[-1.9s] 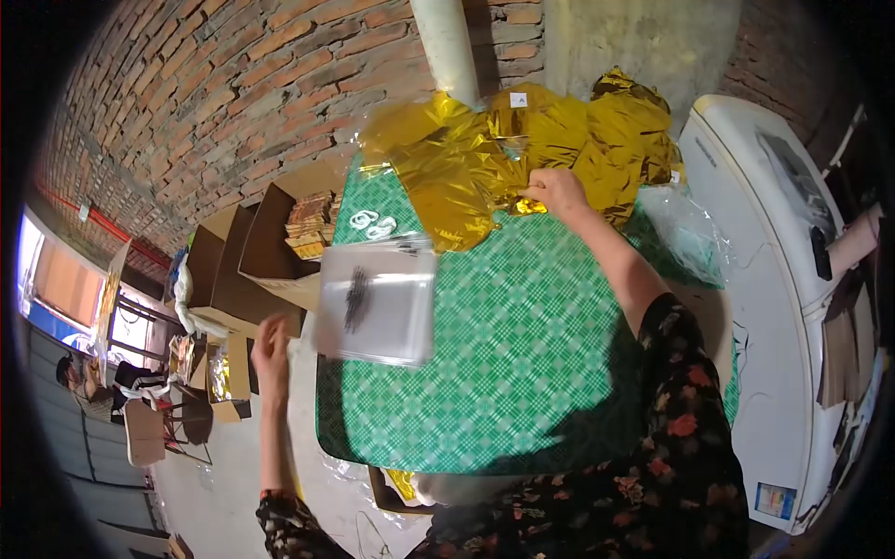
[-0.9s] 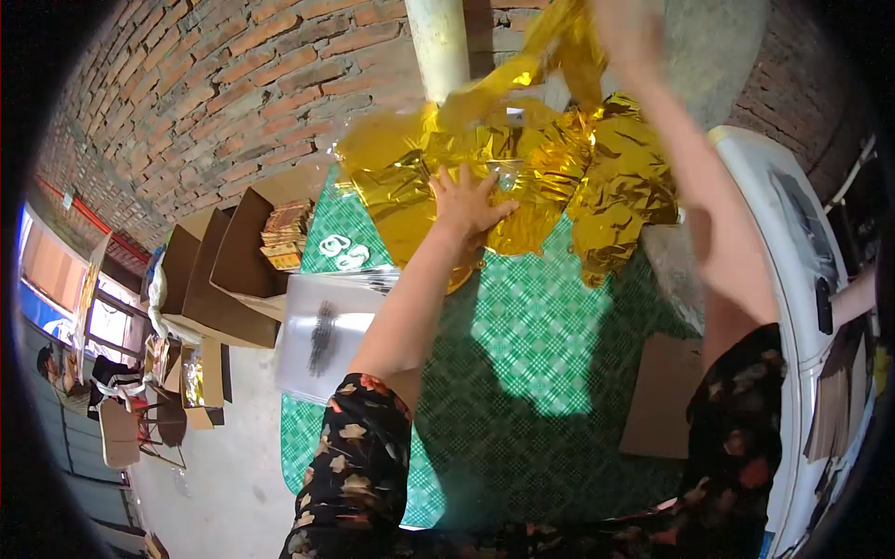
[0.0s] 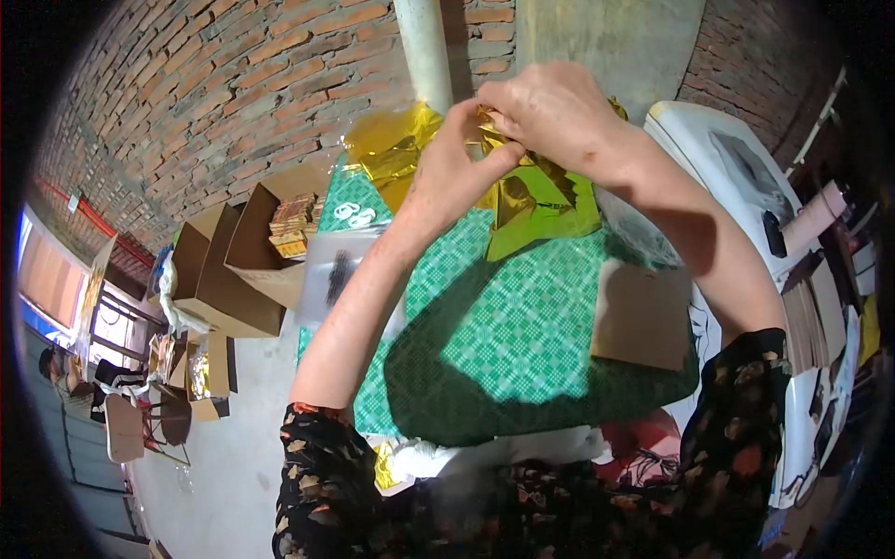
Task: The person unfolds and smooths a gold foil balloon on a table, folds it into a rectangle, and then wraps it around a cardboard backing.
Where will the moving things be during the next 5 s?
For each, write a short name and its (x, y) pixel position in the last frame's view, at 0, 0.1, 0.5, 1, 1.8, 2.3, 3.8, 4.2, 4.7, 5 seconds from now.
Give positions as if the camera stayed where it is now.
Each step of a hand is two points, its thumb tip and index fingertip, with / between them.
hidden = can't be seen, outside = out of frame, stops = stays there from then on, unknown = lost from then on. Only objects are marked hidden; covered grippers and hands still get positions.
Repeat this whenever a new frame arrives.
gold foil letter A balloon: (538, 203) (535, 221) (524, 287) (451, 278) (421, 153) (472, 292) (472, 303) stops
left hand: (516, 149)/(483, 106) (515, 161)/(479, 115) (470, 203)/(451, 163) (453, 170)/(445, 199) (321, 153)/(347, 129) (443, 377)/(460, 355) (388, 337)/(405, 335) (257, 325)/(258, 318) (228, 344)/(224, 343) (243, 339)/(237, 328)
right hand: (503, 114)/(501, 109) (500, 124)/(496, 115) (490, 172)/(514, 156) (539, 296)/(554, 219) (567, 134)/(547, 118) (568, 258)/(549, 248) (388, 331)/(378, 321) (429, 256)/(426, 248) (492, 207)/(490, 203) (467, 224)/(456, 208)

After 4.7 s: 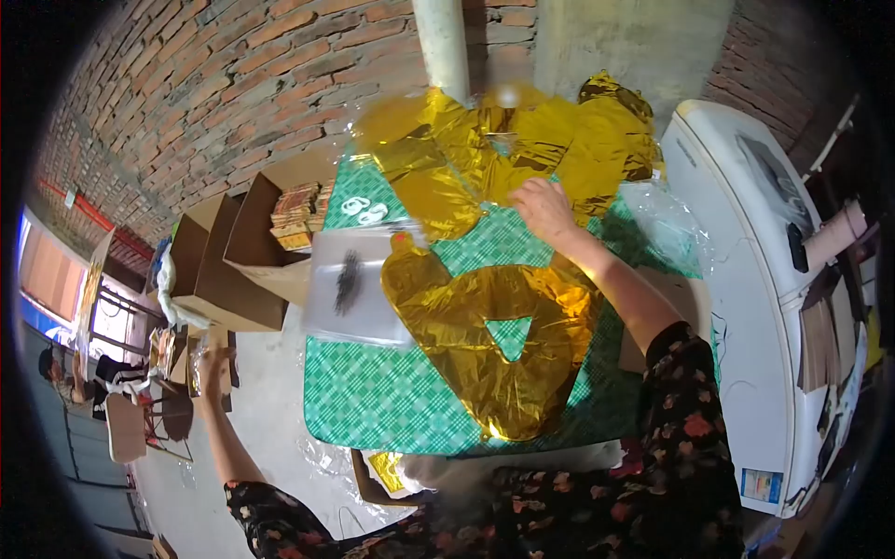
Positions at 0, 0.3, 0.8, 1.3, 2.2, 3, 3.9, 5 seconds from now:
gold foil letter balloon with broad lobes: (422, 165) (422, 165) (422, 165) (422, 175) (433, 175) (430, 178) (431, 174) (457, 162)
left hand: (229, 349)/(225, 347) (244, 343)/(238, 331) (281, 252)/(275, 258) (428, 235)/(430, 222) (440, 225)/(436, 199) (436, 229)/(433, 214) (432, 222)/(430, 211) (445, 168)/(423, 147)
right hand: (518, 206)/(514, 201) (490, 223)/(478, 206) (479, 219)/(470, 216) (467, 234)/(456, 221) (466, 181)/(477, 185) (471, 228)/(464, 223) (456, 209)/(467, 210) (489, 127)/(490, 121)

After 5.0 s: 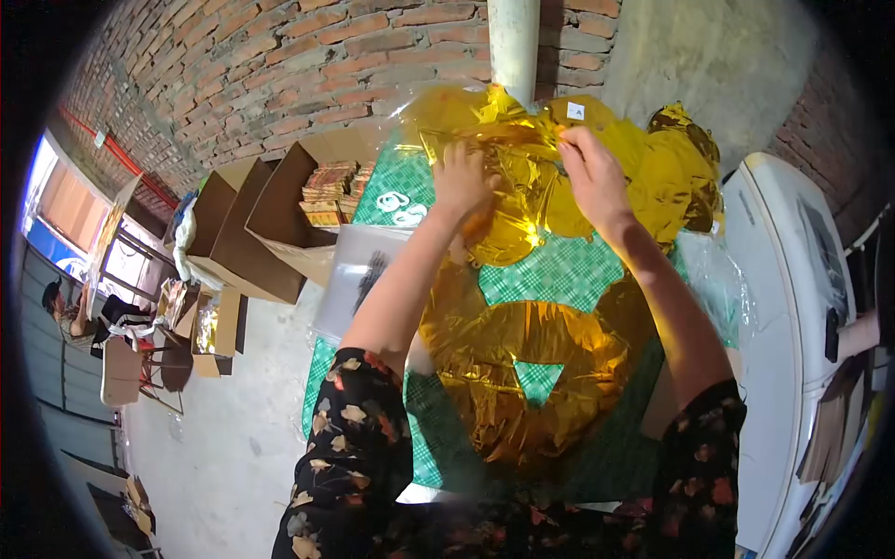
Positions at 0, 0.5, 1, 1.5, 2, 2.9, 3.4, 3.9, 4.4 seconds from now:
gold foil letter balloon with broad lobes: (515, 175) (534, 201) (606, 274) (592, 324) (604, 309) (539, 366) (547, 362) (539, 372) (528, 390)
left hand: (498, 178)/(478, 149) (488, 147)/(474, 114) (560, 185)/(552, 148) (658, 325)/(677, 198) (637, 245)/(601, 216) (505, 493)/(501, 490) (522, 496)/(518, 494) (523, 492)/(516, 492) (507, 489)/(518, 479)
right hand: (563, 148)/(565, 140) (668, 266)/(670, 261) (680, 256)/(683, 245) (670, 275)/(689, 231) (684, 291)/(659, 284) (602, 261)/(591, 260) (618, 262)/(615, 257) (621, 267)/(637, 237) (516, 357)/(517, 317)

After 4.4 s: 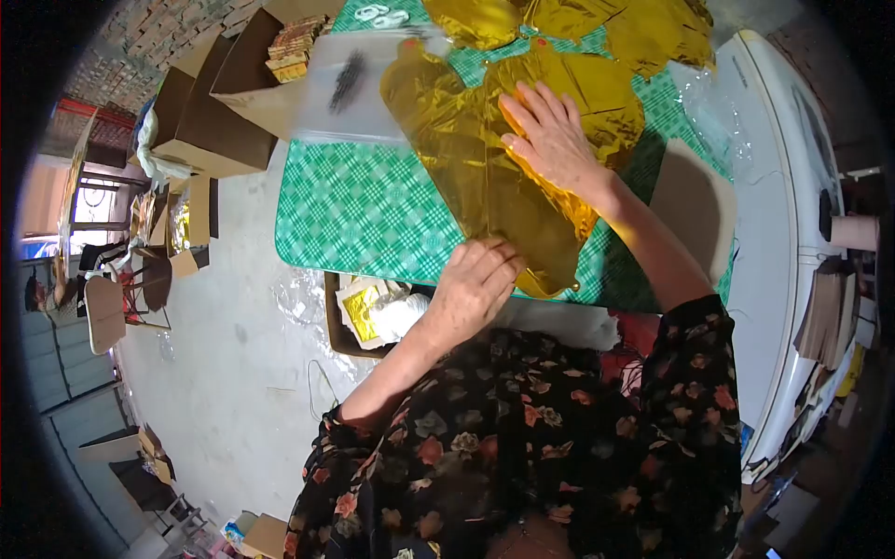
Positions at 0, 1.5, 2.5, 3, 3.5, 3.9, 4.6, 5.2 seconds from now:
gold foil letter balloon with broad lobes: (524, 161) (509, 168) (528, 152) (535, 150) (527, 152) (533, 138) (550, 146) (535, 155)
left hand: (508, 281)/(522, 261) (490, 287)/(479, 256) (541, 224)/(527, 168) (553, 230)/(530, 164) (554, 233)/(534, 174) (552, 231)/(532, 178) (550, 247)/(538, 189) (552, 249)/(541, 193)

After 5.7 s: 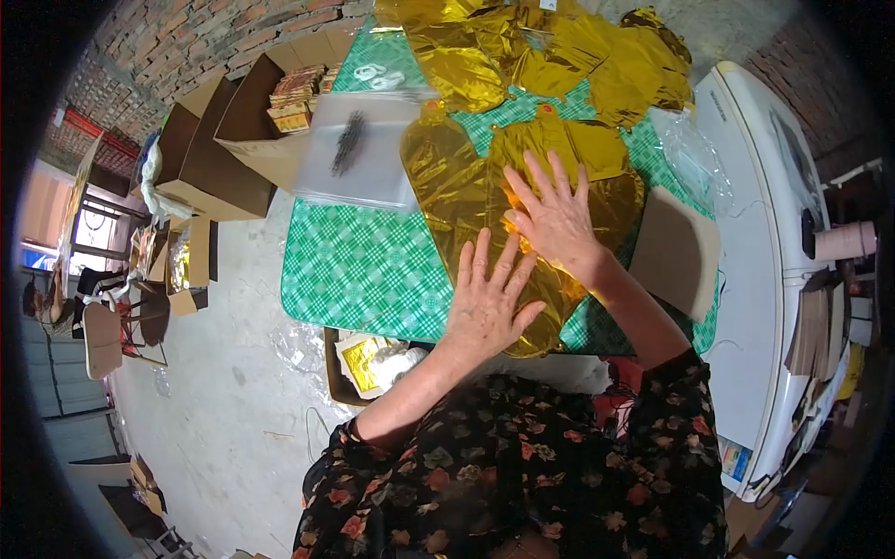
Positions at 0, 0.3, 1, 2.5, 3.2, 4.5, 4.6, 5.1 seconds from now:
gold foil letter balloon with broad lobes: (529, 221) (528, 220) (540, 214) (596, 150) stops
narrow gold foil letter balloon: (639, 70) (639, 70) (639, 70) (608, 82) (526, 211) (534, 234) (533, 234) (526, 242)
left hand: (542, 305)/(533, 253) (539, 287)/(523, 229) (547, 195)/(533, 152) (586, 70)/(589, 62) (520, 327)/(537, 306) (518, 359)/(530, 336) (517, 358)/(530, 336) (496, 360)/(515, 335)
right hand: (513, 212)/(512, 170) (512, 216)/(513, 173) (529, 206)/(529, 164) (697, 94)/(665, 91) (569, 127)/(571, 118) (502, 123)/(504, 124) stops

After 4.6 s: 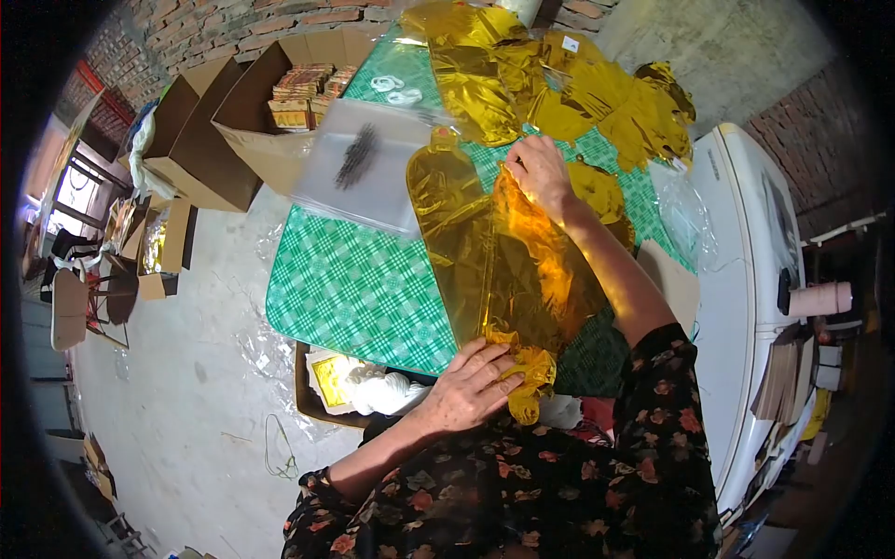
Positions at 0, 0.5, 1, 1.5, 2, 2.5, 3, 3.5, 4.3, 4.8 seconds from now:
narrow gold foil letter balloon: (524, 273) (518, 278) (517, 262) (535, 275) (541, 270) (533, 265) (542, 278) (532, 272) stops
left hand: (503, 394)/(520, 375) (484, 395)/(505, 373) (525, 340)/(532, 291) (551, 305)/(540, 246) (549, 305)/(539, 248) unknown
right hand: (512, 160)/(515, 162) (512, 159)/(515, 162) (515, 166)/(515, 164) (511, 166)/(514, 160) (527, 211)/(528, 173) (560, 185)/(569, 150) (548, 250)/(552, 208) (546, 248)/(553, 223) (607, 203)/(626, 187) (606, 186)/(614, 188)

